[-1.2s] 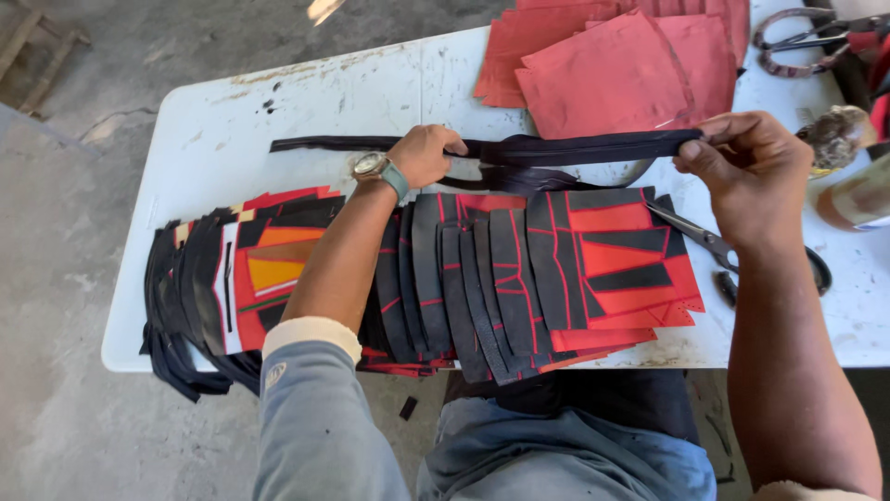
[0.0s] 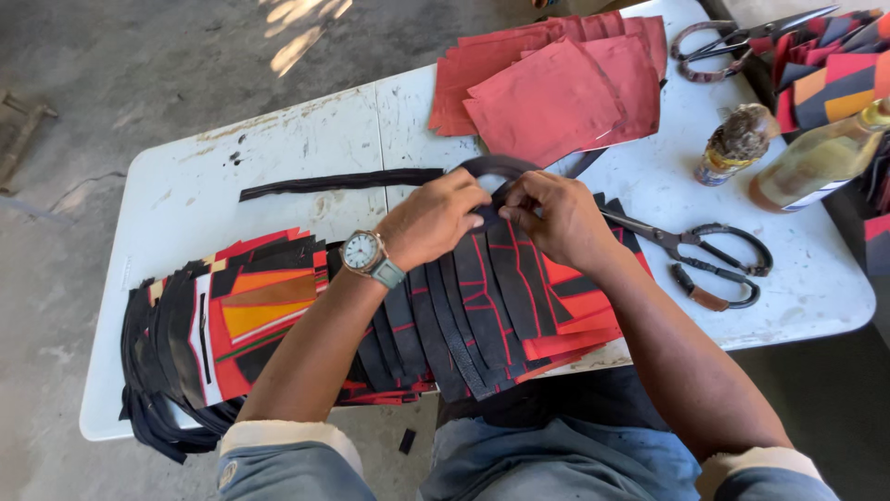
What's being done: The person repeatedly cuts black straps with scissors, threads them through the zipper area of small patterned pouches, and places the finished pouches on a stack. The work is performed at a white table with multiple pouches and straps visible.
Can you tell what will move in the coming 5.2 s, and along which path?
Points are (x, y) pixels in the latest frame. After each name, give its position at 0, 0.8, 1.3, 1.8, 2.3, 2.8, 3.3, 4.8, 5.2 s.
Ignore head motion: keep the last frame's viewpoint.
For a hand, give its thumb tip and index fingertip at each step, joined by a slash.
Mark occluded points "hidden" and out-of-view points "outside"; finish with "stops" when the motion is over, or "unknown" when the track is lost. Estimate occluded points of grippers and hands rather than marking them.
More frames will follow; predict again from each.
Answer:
patterned zipper pouch panel with red back: (545, 103) (545, 103) (545, 103) (518, 85) (612, 237) (647, 368) (647, 400) (629, 416) (644, 435)
black zipper strap: hidden (414, 171) (422, 168) (434, 219) (490, 235) (554, 254) (592, 295) (586, 308) (587, 309)
bunch of black zipper straps: (501, 167) (527, 177) (510, 196) stops
left hand: (477, 222)/(480, 202) (406, 153)/(396, 133) (422, 139)/(424, 118) (449, 154)/(442, 165) (570, 273)/(558, 260) (554, 260)/(561, 226) (573, 315)/(598, 272) (570, 324)/(582, 309) (568, 330)/(590, 320)
right hand: (505, 212)/(518, 202) (517, 234)/(540, 149) (529, 211)/(539, 186) (555, 139)/(550, 102) (614, 259)/(673, 166) (672, 299)/(670, 282) (632, 310)/(634, 308) (623, 322)/(613, 312) (630, 314)/(626, 307)

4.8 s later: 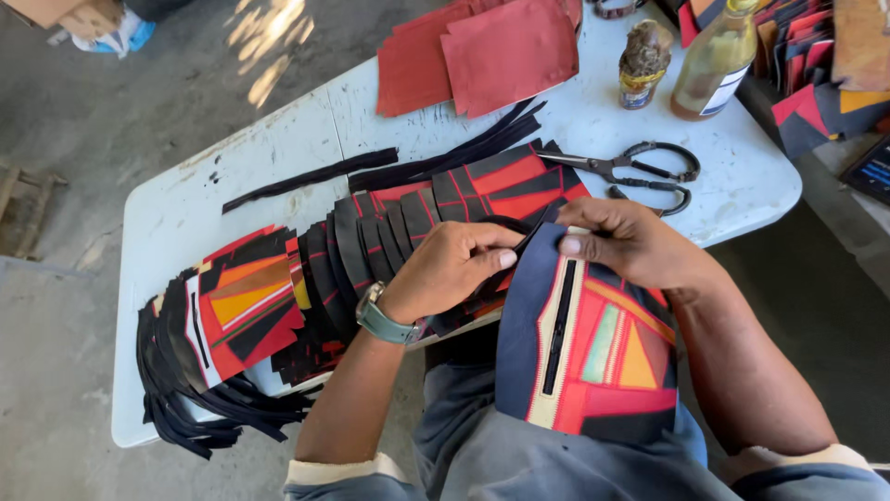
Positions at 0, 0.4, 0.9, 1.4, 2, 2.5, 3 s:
patterned zipper pouch panel with red back: (587, 334) (601, 347) (601, 347) (596, 327) (594, 294) (591, 280) (589, 277)
left hand: (511, 255)/(522, 241) (507, 259)/(527, 247) (525, 250)/(529, 252) (511, 271)/(528, 254) (509, 295)/(524, 274) (500, 295)/(518, 290) (500, 285)/(513, 290)
right hand: (561, 245)/(553, 239) (568, 237)/(564, 232) (562, 238)/(558, 234) (584, 216)/(586, 212) (614, 186)/(618, 184) (620, 179)/(626, 181) (626, 167)/(637, 172)

